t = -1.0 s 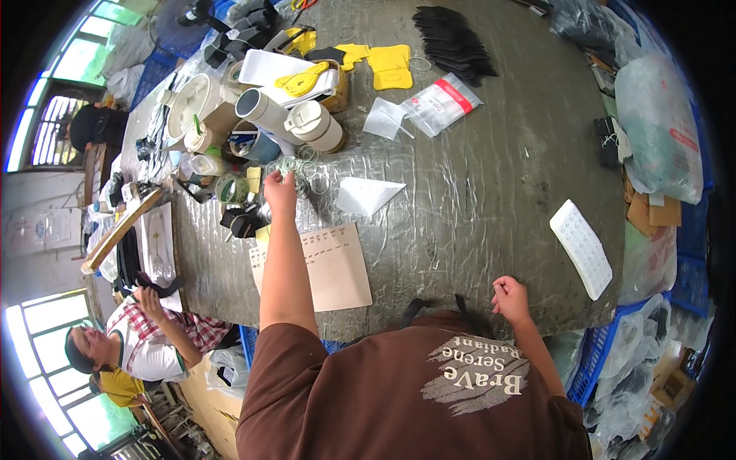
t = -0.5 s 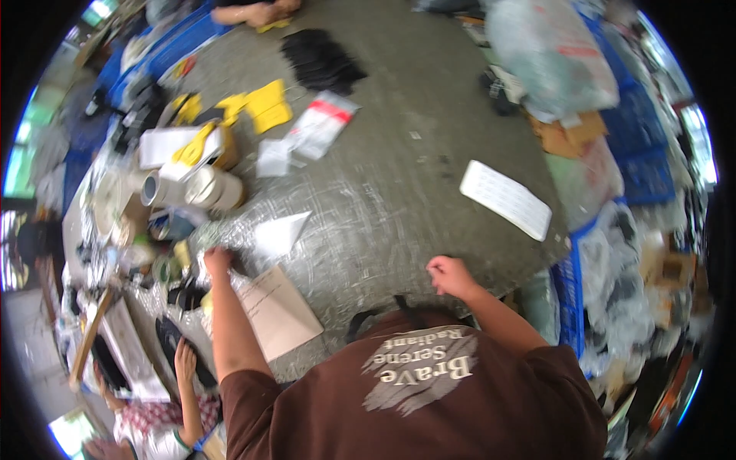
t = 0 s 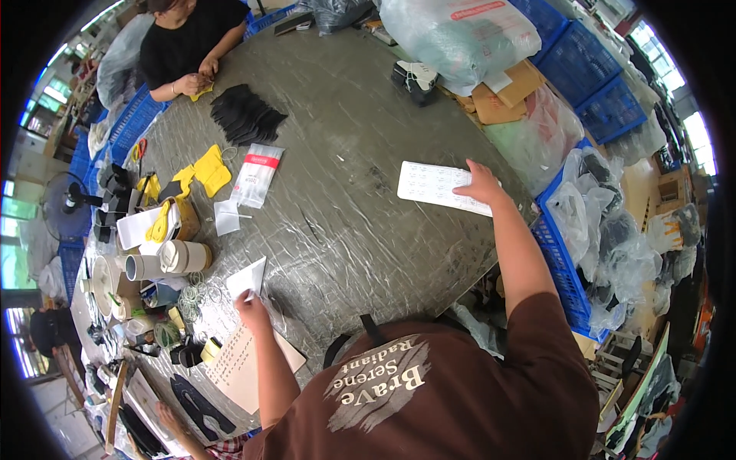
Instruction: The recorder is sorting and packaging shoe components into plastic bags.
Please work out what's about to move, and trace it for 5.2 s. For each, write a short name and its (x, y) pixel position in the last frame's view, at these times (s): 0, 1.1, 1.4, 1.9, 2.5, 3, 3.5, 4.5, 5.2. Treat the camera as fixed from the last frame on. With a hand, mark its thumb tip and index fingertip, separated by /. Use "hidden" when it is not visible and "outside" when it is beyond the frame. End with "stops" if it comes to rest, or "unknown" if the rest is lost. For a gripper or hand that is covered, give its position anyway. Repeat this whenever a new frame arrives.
stack of white label sheets: (444, 187) (370, 288) (366, 291) (363, 274) (356, 278) (355, 277) (354, 278) (352, 279) (350, 288)
thin rubber band: hidden (407, 291) hidden hidden hidden hidden hidden hidden (377, 266)
left hand: (252, 296)/(248, 294) (314, 297)/(327, 279) (340, 305)/(331, 295) (334, 300)/(330, 292) (327, 305)/(323, 294) (327, 306)/(320, 294) (327, 306)/(321, 294) (326, 305)/(320, 295) (374, 284)/(354, 254)
right hand: (456, 195)/(466, 164) (397, 290)/(379, 261) (393, 280)/(377, 266) (409, 231)/(391, 236) (395, 254)/(386, 236) (393, 252)/(383, 235) (392, 251)/(383, 235) (391, 251)/(382, 235) (389, 257)/(381, 244)

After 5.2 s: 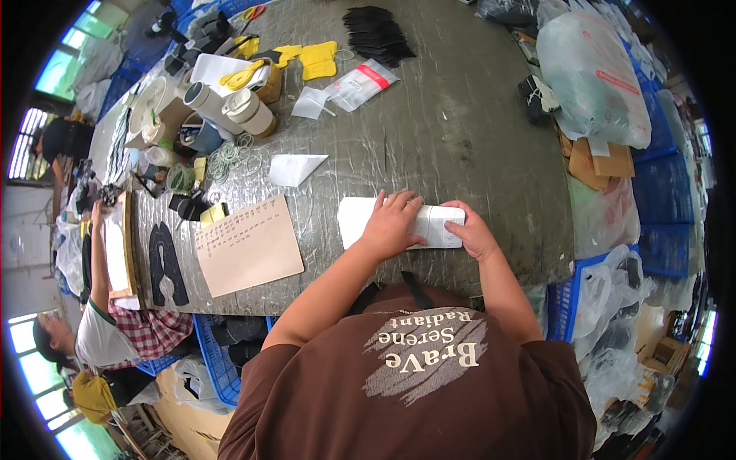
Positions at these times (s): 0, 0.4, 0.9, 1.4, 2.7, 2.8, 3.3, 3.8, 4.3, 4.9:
stack of white label sheets: (401, 224) (403, 224) (398, 226) (395, 227) (249, 176) (248, 176) (242, 173) stops
single white label sheet: hidden hidden hidden hidden hidden hidden (227, 181) (289, 204) (277, 203) (276, 196)
thin rubber band: (429, 224) (427, 225) (426, 225) hidden (383, 229) (368, 220) hidden hidden hidden hidden
left hand: (416, 239)/(417, 200) (408, 238)/(413, 204) (401, 241)/(407, 202) (404, 246)/(399, 222) (248, 184)/(245, 165) (247, 184)/(245, 165) (229, 176)/(226, 177) (270, 209)/(275, 203) (250, 222)/(246, 215) (334, 191)/(332, 179)
right hand: (444, 224)/(443, 208) (441, 226)/(440, 211) (440, 227)/(440, 210) (430, 218)/(434, 219) (386, 226)/(389, 220) (373, 221)/(376, 215) (236, 157)/(240, 147) (312, 191)/(314, 189) (351, 236)/(351, 230) (494, 310)/(499, 308)

